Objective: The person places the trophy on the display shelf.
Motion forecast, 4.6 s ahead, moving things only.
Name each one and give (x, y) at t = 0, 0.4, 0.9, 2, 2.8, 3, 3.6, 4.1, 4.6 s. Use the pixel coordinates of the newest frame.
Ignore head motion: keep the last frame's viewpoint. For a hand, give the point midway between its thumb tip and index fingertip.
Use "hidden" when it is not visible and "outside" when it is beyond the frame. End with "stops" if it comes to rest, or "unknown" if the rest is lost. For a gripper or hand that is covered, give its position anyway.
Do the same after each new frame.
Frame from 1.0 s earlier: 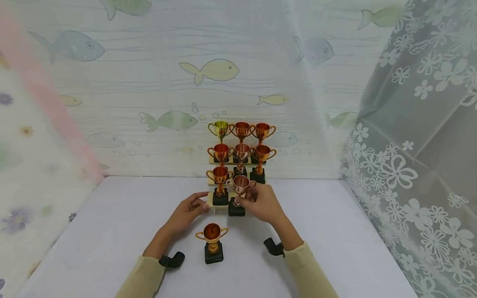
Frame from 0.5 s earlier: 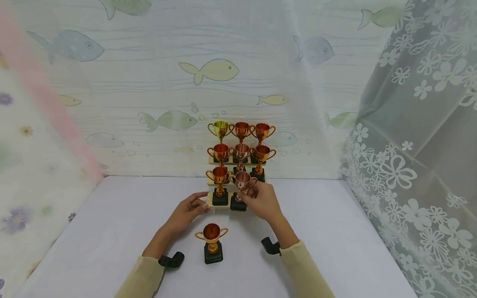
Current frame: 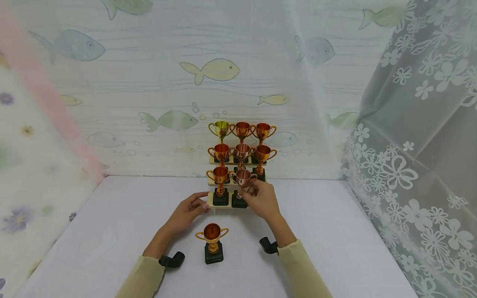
orange-gold trophy with black base: (213, 243) (213, 243) (213, 243) (213, 243) (213, 244) (213, 242) (218, 236) (228, 226) (239, 214)
right hand: (239, 190) (238, 189) (237, 188) (224, 216) (210, 245) (209, 243) (215, 236) (225, 225) (236, 215)

